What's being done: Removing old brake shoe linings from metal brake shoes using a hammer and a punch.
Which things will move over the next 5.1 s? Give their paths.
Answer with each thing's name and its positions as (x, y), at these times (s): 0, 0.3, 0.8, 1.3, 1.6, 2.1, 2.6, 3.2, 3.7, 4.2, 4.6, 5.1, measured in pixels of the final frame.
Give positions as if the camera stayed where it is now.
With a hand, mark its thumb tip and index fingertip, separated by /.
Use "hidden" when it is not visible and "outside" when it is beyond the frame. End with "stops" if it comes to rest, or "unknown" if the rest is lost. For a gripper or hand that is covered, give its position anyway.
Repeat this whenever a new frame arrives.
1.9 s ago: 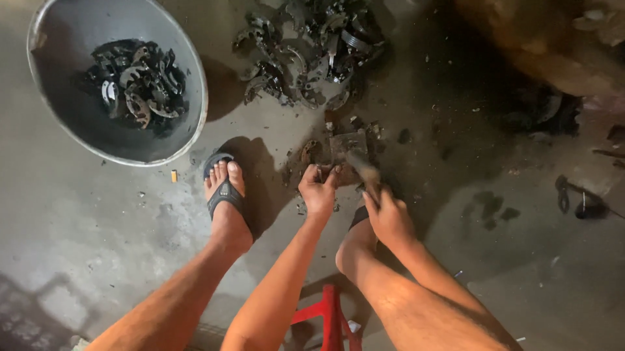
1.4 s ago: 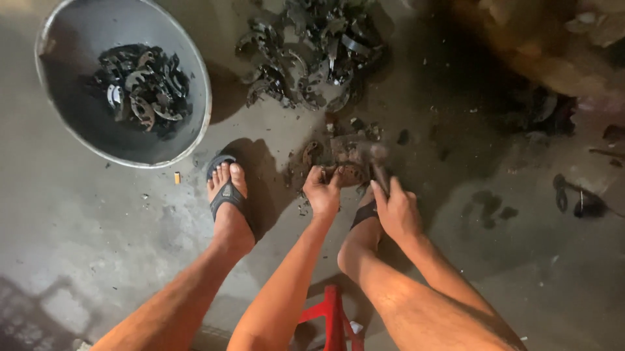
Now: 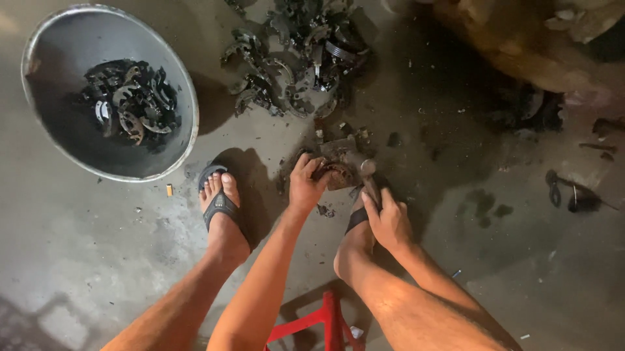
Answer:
rusty curved brake shoe: (335, 170) (327, 170) (326, 173) (332, 177) (335, 178) (339, 177) (338, 178) (337, 180) (327, 162) (317, 184) (320, 182) (334, 173)
left hand: (329, 171)/(323, 161) (325, 172)/(320, 174) (330, 175)/(323, 181) (335, 184)/(325, 177) (339, 190)/(326, 179) (341, 190)/(324, 173) (338, 188)/(320, 171) (340, 190)/(324, 181) (326, 167)/(319, 158) (323, 189)/(313, 184) (334, 186)/(318, 191) (325, 182)/(320, 190)
right hand: (365, 197)/(376, 203) (356, 200)/(366, 197) (356, 195)/(369, 198) (357, 197)/(365, 194) (367, 203)/(377, 208) (370, 191)/(380, 204) (367, 202)/(375, 199) (377, 187)/(383, 199) (372, 197)/(381, 202) (374, 201)/(383, 205) (379, 196)/(388, 211) (406, 185)/(424, 185)

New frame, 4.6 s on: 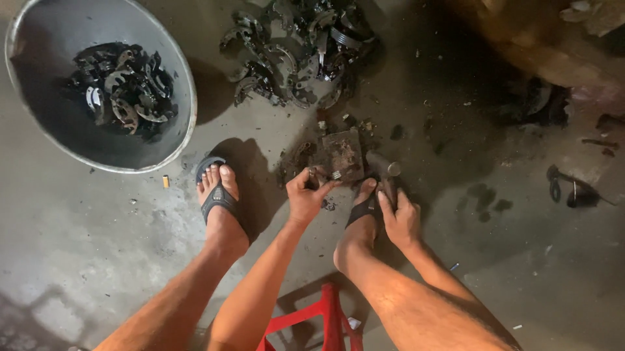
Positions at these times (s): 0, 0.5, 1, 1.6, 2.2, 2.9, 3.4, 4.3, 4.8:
thin metal punch: (332, 176) hidden hidden hidden (346, 151) (358, 156) hidden hidden hidden
rusty curved brake shoe: (322, 175) (336, 166) (334, 173) (324, 156) (337, 161) (345, 167) stops
left hand: (336, 179)/(320, 184) (326, 175)/(321, 183) (329, 181)/(325, 183) (313, 152)/(319, 160) (348, 156)/(350, 148) (351, 163)/(360, 151) (351, 163)/(357, 153) stops
right hand: (382, 190)/(391, 205) (409, 179)/(427, 179) (408, 180)/(426, 181) (412, 172)/(429, 178) (409, 176)/(419, 198) (393, 184)/(411, 208) (386, 190)/(407, 211) (385, 185)/(405, 189) (383, 192)/(398, 204)

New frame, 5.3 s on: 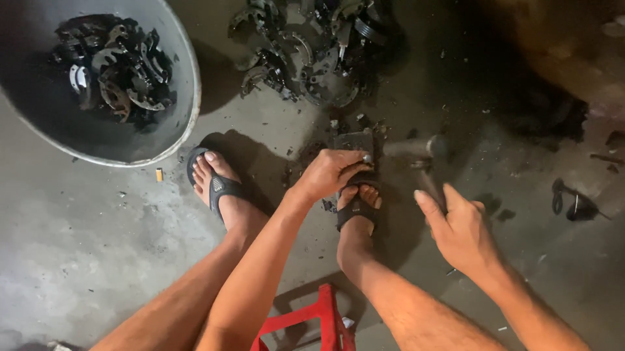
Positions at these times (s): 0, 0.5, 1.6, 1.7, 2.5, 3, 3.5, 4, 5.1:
thin metal punch: (366, 159) (366, 153) (366, 148) (370, 147) (380, 152) hidden hidden hidden hidden
rusty curved brake shoe: (356, 170) (356, 166) (360, 162) (360, 161) (366, 164) (366, 166) (365, 173) (333, 172) (344, 176)
left hand: (364, 163)/(369, 155) (364, 161)/(368, 155) (364, 157)/(368, 149) (370, 157)/(373, 150) (378, 158)/(380, 152) (363, 171)/(362, 168) (367, 182)/(361, 169) (336, 181)/(331, 164) (338, 182)/(339, 168)
right hand: (422, 196)/(436, 223) (411, 184)/(431, 209) (427, 187)/(434, 222) (426, 182)/(434, 218) (427, 177)/(427, 206) (427, 191)/(445, 192) (432, 190)/(440, 197) (431, 192)/(446, 197) (428, 191)/(452, 187)

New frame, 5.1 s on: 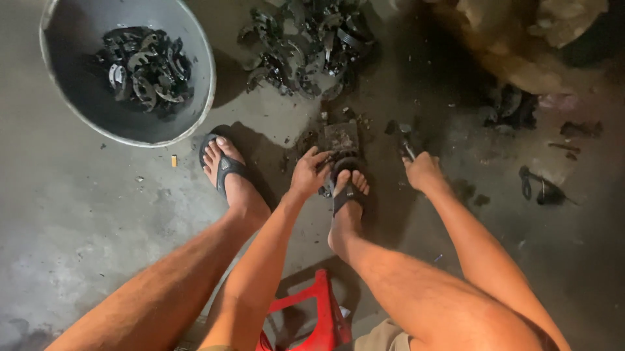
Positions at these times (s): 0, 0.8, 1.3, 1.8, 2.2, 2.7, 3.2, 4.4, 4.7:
thin metal punch: hidden (352, 130) (366, 139) (370, 141) (366, 137) (361, 131) (356, 125) hidden hidden
rusty curved brake shoe: (334, 159) (346, 140) (355, 148) (359, 148) (358, 145) (354, 138) (351, 137) (340, 145) (316, 136)
left hand: (329, 164)/(329, 153) (353, 140)/(352, 135) (364, 145)/(369, 134) (370, 147)/(374, 139) (366, 143)/(371, 135) (360, 137)/(363, 130) (358, 132)/(361, 124) (339, 156)/(339, 152) (310, 143)/(308, 141)
right hand: (403, 162)/(424, 160) (411, 163)/(416, 175) (409, 155)/(413, 181) (402, 153)/(407, 182) (393, 160)/(404, 184) (396, 152)/(408, 175) (397, 139)/(410, 166) (409, 146)/(423, 151) (412, 138)/(423, 148)

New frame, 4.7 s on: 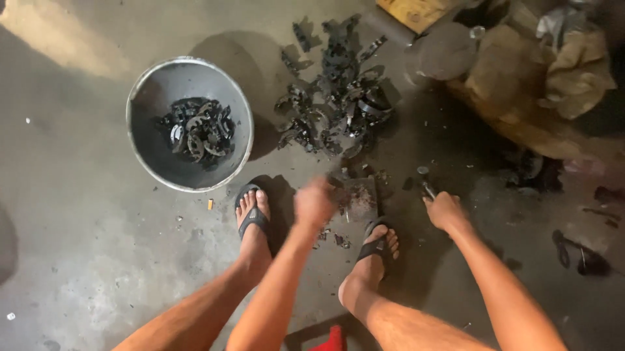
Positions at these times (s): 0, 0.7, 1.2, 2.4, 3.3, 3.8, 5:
thin metal punch: hidden hidden hidden hidden (342, 206) (344, 219) (347, 209)
curved metal brake shoe: hidden hidden hidden (374, 97) (341, 157) (343, 176) hidden
left hand: (329, 196)/(327, 193) (336, 156)/(323, 152) (320, 77)/(327, 50) (380, 115)/(384, 108) (336, 164)/(334, 169) (342, 186)/(345, 177) (308, 124)/(299, 119)

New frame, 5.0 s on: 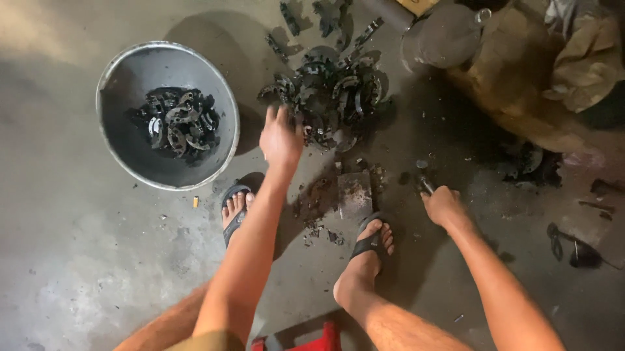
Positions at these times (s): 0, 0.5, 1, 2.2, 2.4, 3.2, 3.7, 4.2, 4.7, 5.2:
curved metal brake shoe: hidden (297, 76) (301, 123) (180, 120) (180, 120) (180, 120) hidden hidden hidden hidden
curved metal brake shoe: hidden hidden hidden (307, 71) (294, 88) hidden hidden hidden hidden hidden
dark curved brake shoe: (276, 48) (276, 48) (276, 48) (276, 48) (276, 48) (274, 51) (269, 69) (273, 107) (292, 126) (290, 133)
left hand: (299, 116)/(289, 111) (307, 80)/(300, 74) (301, 124)/(292, 115) (308, 80)/(303, 72) (293, 94)/(277, 86) (284, 62)/(267, 68) (269, 85)/(271, 73) (281, 123)/(279, 112) (300, 140)/(297, 134) (301, 137)/(295, 135)

